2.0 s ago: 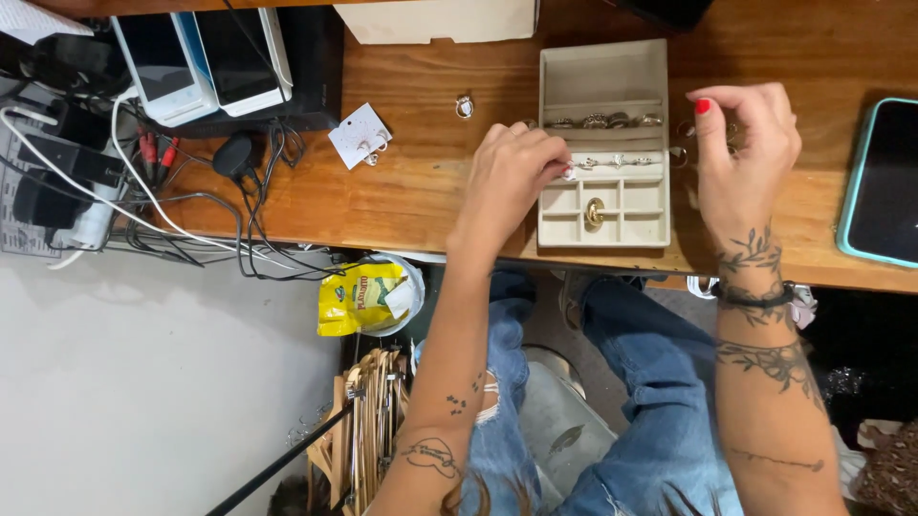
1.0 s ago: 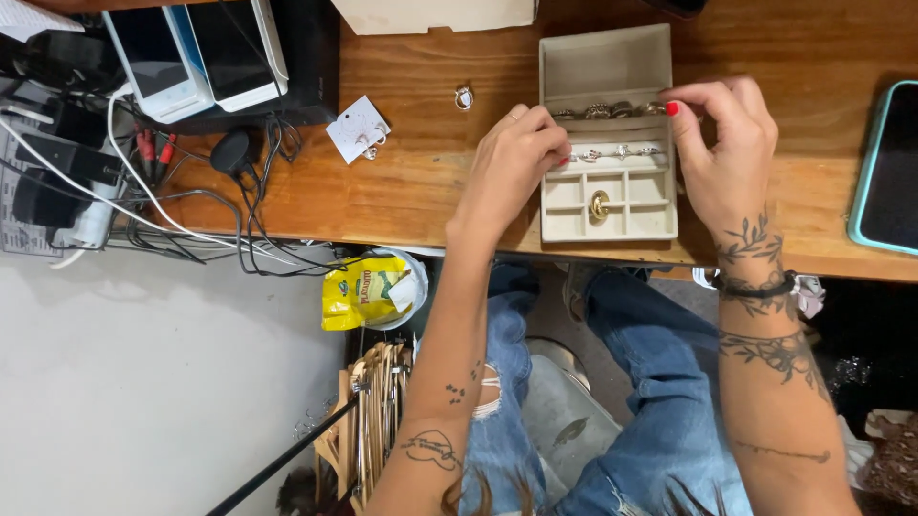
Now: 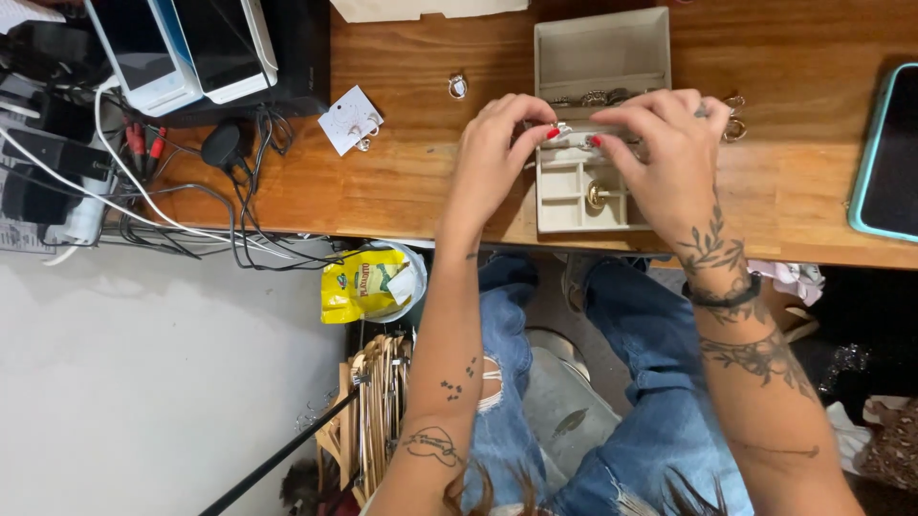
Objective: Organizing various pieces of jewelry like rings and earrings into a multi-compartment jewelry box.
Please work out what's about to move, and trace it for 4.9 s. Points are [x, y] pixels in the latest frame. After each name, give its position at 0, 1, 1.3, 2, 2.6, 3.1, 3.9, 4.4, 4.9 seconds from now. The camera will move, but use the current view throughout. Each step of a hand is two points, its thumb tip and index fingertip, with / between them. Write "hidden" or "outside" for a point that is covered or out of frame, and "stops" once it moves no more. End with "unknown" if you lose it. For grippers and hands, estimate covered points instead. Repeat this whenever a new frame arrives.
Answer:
silver ring with white tag: [458, 86] [458, 86] [458, 86] [458, 86] [461, 89] [562, 121] [554, 133] stops
small silver ring: [734, 100] [734, 100] [734, 100] [734, 100] [722, 97] [641, 120] stops
left hand: [548, 128]/[553, 126] [555, 144]/[551, 144] [556, 147]/[553, 145] [431, 105]/[427, 80] [468, 94]/[454, 79] [566, 125]/[557, 118] [556, 134]/[551, 134] [488, 97]/[493, 91] [519, 125]/[508, 105]
right hand: [598, 134]/[597, 118] [635, 106]/[631, 91] [685, 81]/[685, 66] [731, 93]/[754, 61] [726, 93]/[733, 75] [643, 109]/[646, 107] [649, 117]/[640, 115] [744, 49]/[742, 53] [757, 89]/[742, 74]

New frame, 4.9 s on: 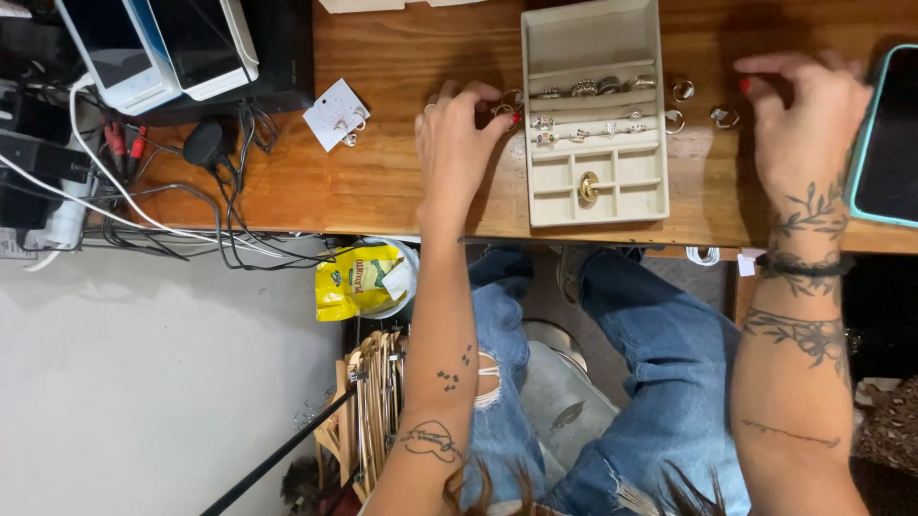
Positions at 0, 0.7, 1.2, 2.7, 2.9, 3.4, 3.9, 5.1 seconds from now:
silver ring with round stone: [683, 90] [645, 82] [610, 116] hidden hidden hidden hidden [617, 116]
silver ring with small stone: [505, 113] [513, 113] [529, 94] [582, 121] [602, 96] [575, 122] [578, 122] [582, 119]
left hand: [510, 118]/[497, 98] [504, 118]/[498, 110] [523, 94]/[519, 88] [583, 124]/[572, 118] [545, 94]/[537, 88] [532, 88]/[527, 84] [548, 98]/[540, 87] [479, 84]/[486, 69]
right hand: [752, 76]/[736, 61] [659, 78]/[658, 69] [610, 102]/[610, 103] [590, 102]/[591, 101] [603, 92]/[607, 86] [578, 120]/[586, 116] [588, 104]/[578, 100] [636, 96]/[643, 84]

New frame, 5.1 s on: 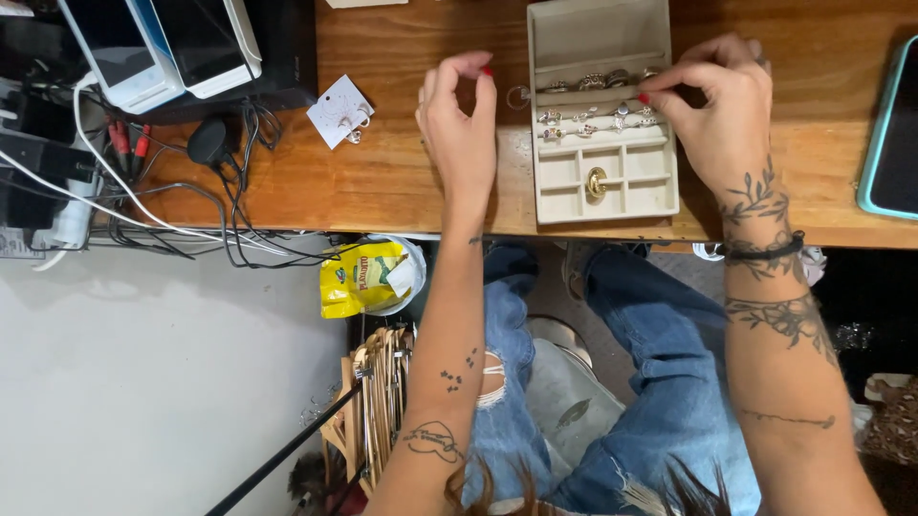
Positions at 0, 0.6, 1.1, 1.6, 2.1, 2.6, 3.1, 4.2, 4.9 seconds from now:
thin silver ring: hidden [682, 117] [697, 74] [662, 69] [637, 72] [601, 87] [608, 96] [612, 100] hidden
gold band ring: [740, 111] [740, 111] [740, 111] [740, 111] [740, 111] [740, 111] [740, 111] hidden [744, 87]
thin silver band ring: [518, 97] [518, 97] [519, 95] [521, 98] [519, 96] [589, 88] [598, 96] [597, 101] hidden
left hand: [483, 78]/[490, 63] [516, 106]/[505, 65] [505, 114]/[506, 84] [511, 111]/[514, 87] [512, 110]/[521, 87] [582, 87]/[588, 82] [593, 90]/[596, 91] [589, 99]/[598, 91] [519, 64]/[524, 48]
right hand: [642, 89]/[650, 76] [686, 116]/[694, 78] [700, 61]/[719, 59] [672, 71]/[686, 21] [644, 75]/[680, 23] [609, 86]/[613, 82] [619, 75]/[620, 82] [627, 87]/[616, 91] [749, 82]/[743, 75]

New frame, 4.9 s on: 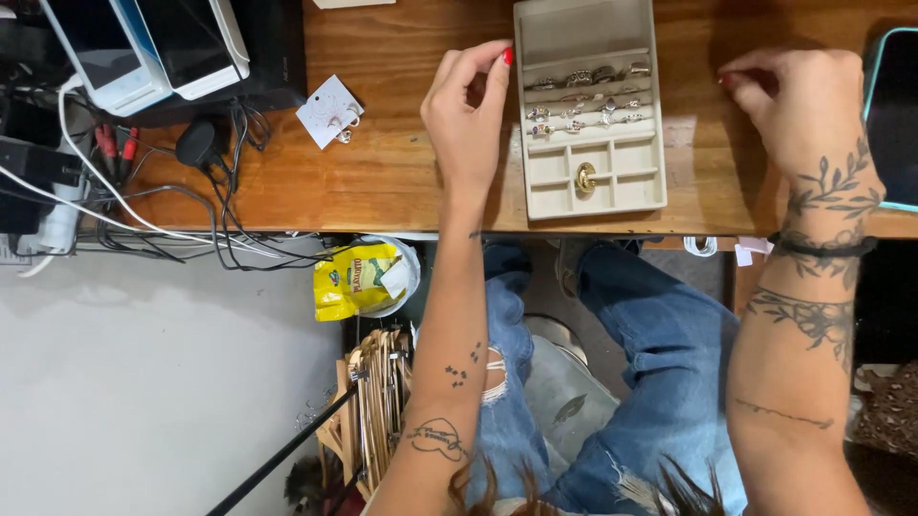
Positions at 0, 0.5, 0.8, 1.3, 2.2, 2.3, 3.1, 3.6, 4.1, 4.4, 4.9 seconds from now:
gold band ring: [724, 80] [541, 93] [532, 102] [528, 104] hidden hidden hidden hidden hidden hidden hidden
left hand: [502, 61]/[507, 45] [488, 66]/[494, 51] [480, 64]/[485, 50] [494, 69]/[500, 57] [545, 79]/[539, 38] [568, 92]/[571, 52] [603, 105]/[579, 50] [612, 112]/[587, 55] [615, 133]/[609, 122] [569, 139]/[560, 122] [551, 147]/[543, 138]
right hand: [729, 76]/[724, 68] [554, 86]/[543, 82] [548, 93]/[529, 96] [535, 93]/[528, 96] [700, 51]/[684, 33] [674, 66]/[662, 43] [631, 98]/[658, 38] [629, 105]/[653, 55] [624, 127]/[629, 123] [621, 132]/[628, 129] [625, 123]/[634, 124]

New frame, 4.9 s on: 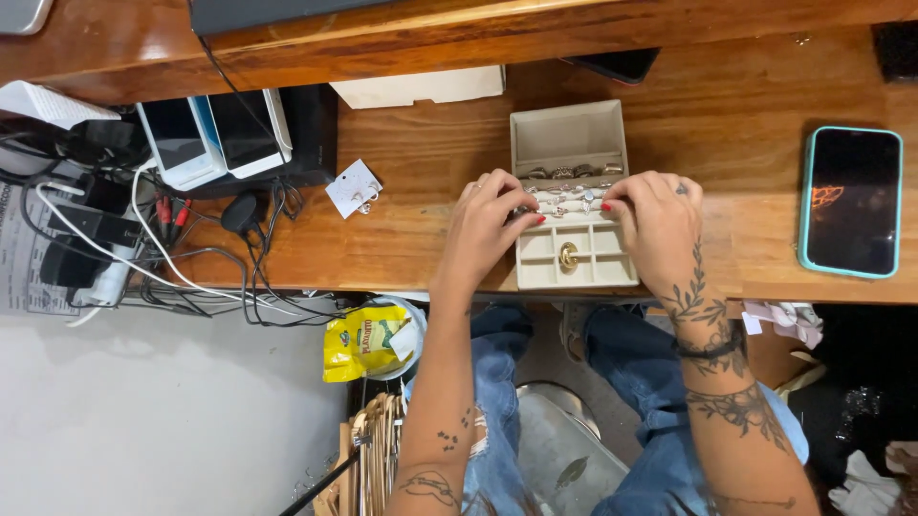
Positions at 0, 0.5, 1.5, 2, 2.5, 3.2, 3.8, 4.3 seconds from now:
silver ring with white tag: [535, 193] [535, 193] [535, 193] [535, 193] [535, 193] [535, 193] [540, 190] [501, 181]
silver ring with pink stone: [539, 212] [515, 195] [479, 193] stops
small silver ring: [612, 188] [612, 188] [612, 188] [612, 188] [612, 188] [612, 188] [616, 191] [654, 177]
silver gemstone ring: [607, 204] [655, 174] [674, 180] stops
left hand: [540, 220]/[532, 212] [515, 180]/[512, 177] [572, 208]/[563, 200] [575, 198]/[569, 193] [496, 170]/[493, 162] [527, 180]/[527, 177] [544, 189]/[538, 181] [494, 180]/[488, 169]
right hand: [603, 201]/[611, 202] [661, 163]/[670, 164] [587, 205]/[586, 202] [591, 201]/[595, 196] [603, 192]/[603, 189] [664, 168]/[672, 157] [613, 183]/[621, 184] [662, 173]/[674, 159]

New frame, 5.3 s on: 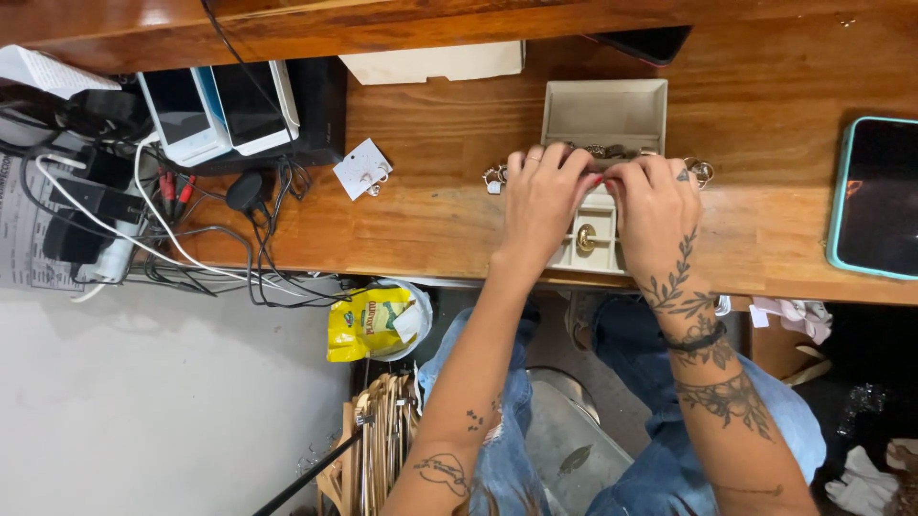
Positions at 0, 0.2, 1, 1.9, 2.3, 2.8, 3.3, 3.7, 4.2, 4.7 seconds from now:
silver ring with small stone: [592, 175] hidden hidden [587, 169] [587, 170] [539, 154] hidden hidden hidden hidden
left hand: [596, 177]/[586, 166] [586, 180]/[588, 168] [587, 180]/[579, 180] [587, 174]/[578, 175] [586, 175]/[578, 174] [529, 154]/[530, 149] [552, 165]/[542, 148] [558, 175]/[561, 167] [553, 166]/[559, 162] [486, 159]/[491, 150]
right hand: [606, 178]/[611, 180] [606, 180]/[610, 180] [609, 180]/[608, 181] [615, 179]/[609, 181] [620, 176]/[612, 175] [672, 156]/[660, 146] [627, 165]/[633, 157] [625, 168]/[627, 166] [642, 156]/[644, 161] [702, 148]/[699, 148]

